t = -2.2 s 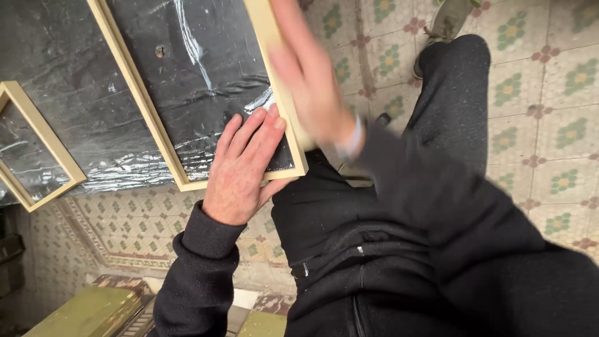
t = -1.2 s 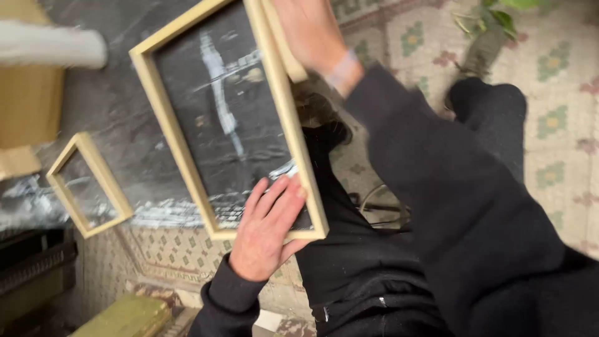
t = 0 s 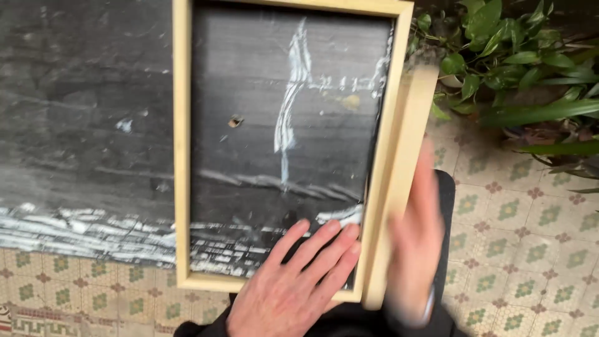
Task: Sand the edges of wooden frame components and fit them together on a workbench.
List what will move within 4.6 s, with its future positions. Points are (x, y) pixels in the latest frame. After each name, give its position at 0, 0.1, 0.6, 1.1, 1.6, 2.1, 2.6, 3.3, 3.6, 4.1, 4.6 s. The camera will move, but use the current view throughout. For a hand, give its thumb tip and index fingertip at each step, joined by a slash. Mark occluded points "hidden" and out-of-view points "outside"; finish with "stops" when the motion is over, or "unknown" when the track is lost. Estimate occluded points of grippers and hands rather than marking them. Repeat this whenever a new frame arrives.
large rectangular wooden frame: (284, 150) (283, 140) (287, 124) (287, 136) (285, 135) (284, 137) (285, 134) (283, 148) (286, 152) (276, 153) (292, 181)
long wooden sanding block: (401, 185) (416, 102) (408, 75) (411, 37) (389, 229) (363, 297) (370, 297) (384, 132) (519, 18) (461, 220) (459, 264)
left hand: (333, 290)/(351, 239) (335, 293)/(354, 240) (332, 289)/(353, 236) (331, 299)/(353, 237) (332, 292)/(352, 232) (338, 295)/(350, 234) (336, 289)/(354, 236) (333, 295)/(350, 239) (336, 294)/(348, 230) (262, 29)/outside (138, 188)/(123, 182)
right hand: (393, 200)/(424, 141) (420, 107)/(450, 35) (406, 79)/outside (400, 54)/outside (380, 251)/(415, 191) (360, 304)/(388, 252) (370, 308)/(392, 260) (383, 164)/(403, 102) (522, 10)/outside (464, 223)/(482, 189) (470, 278)/(490, 233)

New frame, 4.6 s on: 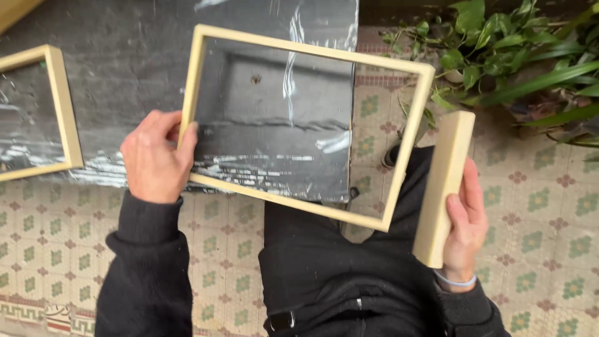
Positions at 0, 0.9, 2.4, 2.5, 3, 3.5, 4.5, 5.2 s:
large rectangular wooden frame: (301, 126) (263, 130) (258, 120) (261, 120) (256, 122) (257, 120) (258, 125) (259, 129)
long wooden sanding block: (444, 189) (371, 211) (365, 164) (365, 135) (364, 140) (354, 111) (365, 106) (367, 117)
left hand: (196, 126)/(187, 121) (188, 143)/(161, 125) (339, 205)/(352, 167) (336, 203)/(349, 166) (333, 205)/(346, 166) (332, 208)/(348, 169) (339, 203)/(349, 161) (337, 207)/(345, 163)
right hand: (451, 196)/(468, 160) (370, 226)/(385, 186) (366, 183)/(383, 146) (367, 134)/(382, 99) (359, 163)/(377, 125) (355, 88)/(359, 69) (365, 103)/(384, 61) (358, 133)/(386, 88)

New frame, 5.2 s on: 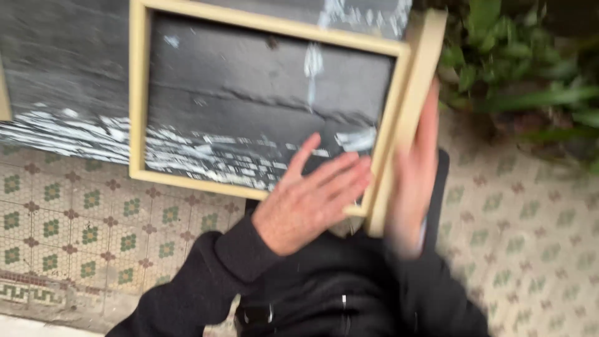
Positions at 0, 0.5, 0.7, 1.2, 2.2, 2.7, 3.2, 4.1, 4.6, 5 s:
large rectangular wooden frame: (264, 108) (263, 104) (262, 107) (270, 110) (298, 110) (288, 104) (275, 125) (288, 106) (287, 107) (278, 117)
long wooden sanding block: (408, 122) (419, 53) (381, 199) (390, 178) (424, 26) (416, 169) (361, 181) (402, 108) (405, 146) (409, 129)
left hand: (347, 212)/(369, 168) (344, 211)/(373, 174) (349, 211)/(369, 175) (344, 210)/(369, 171) (337, 213)/(359, 173) (339, 214)/(353, 175) (331, 217)/(345, 187) (338, 218)/(366, 174) (343, 216)/(374, 168) (342, 216)/(375, 168)
right hand: (401, 140)/(433, 89) (429, 57)/(437, 12) (380, 215)/(403, 170) (387, 192)/(409, 146) (413, 42)/outside (423, 180)/(425, 148) (378, 197)/(369, 159) (417, 136)/(418, 91) (422, 145)/(426, 100) (418, 130)/(431, 83)

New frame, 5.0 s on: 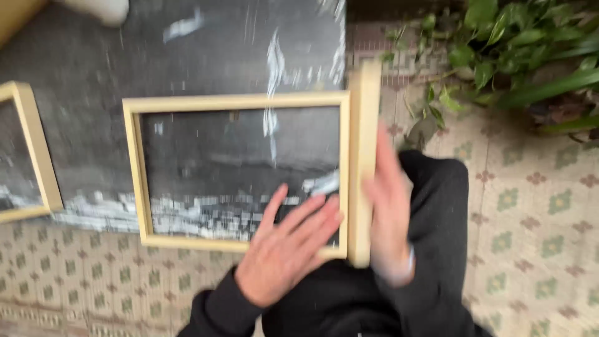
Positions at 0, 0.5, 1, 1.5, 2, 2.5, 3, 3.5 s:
large rectangular wooden frame: (240, 174) (238, 163) (231, 159) (230, 158) (233, 162) (235, 160) (236, 167) (233, 165)
long wooden sanding block: (363, 164) (358, 91) (351, 143) (345, 220) (341, 225) (404, 126) (376, 223) (361, 98)
left hand: (321, 256)/(338, 207) (327, 247)/(335, 204) (323, 242)/(333, 202) (324, 246)/(330, 197) (322, 246)/(329, 197) (322, 254)/(331, 201) (324, 255)/(335, 200) (323, 253)/(336, 201)
right hand: (368, 165)/(379, 115) (350, 94)/(376, 37) (340, 157)/(365, 103) (341, 239)/(353, 195) (338, 249)/(346, 208) (417, 111)/(426, 55) (388, 232)/(399, 186) (358, 114)/(383, 59)

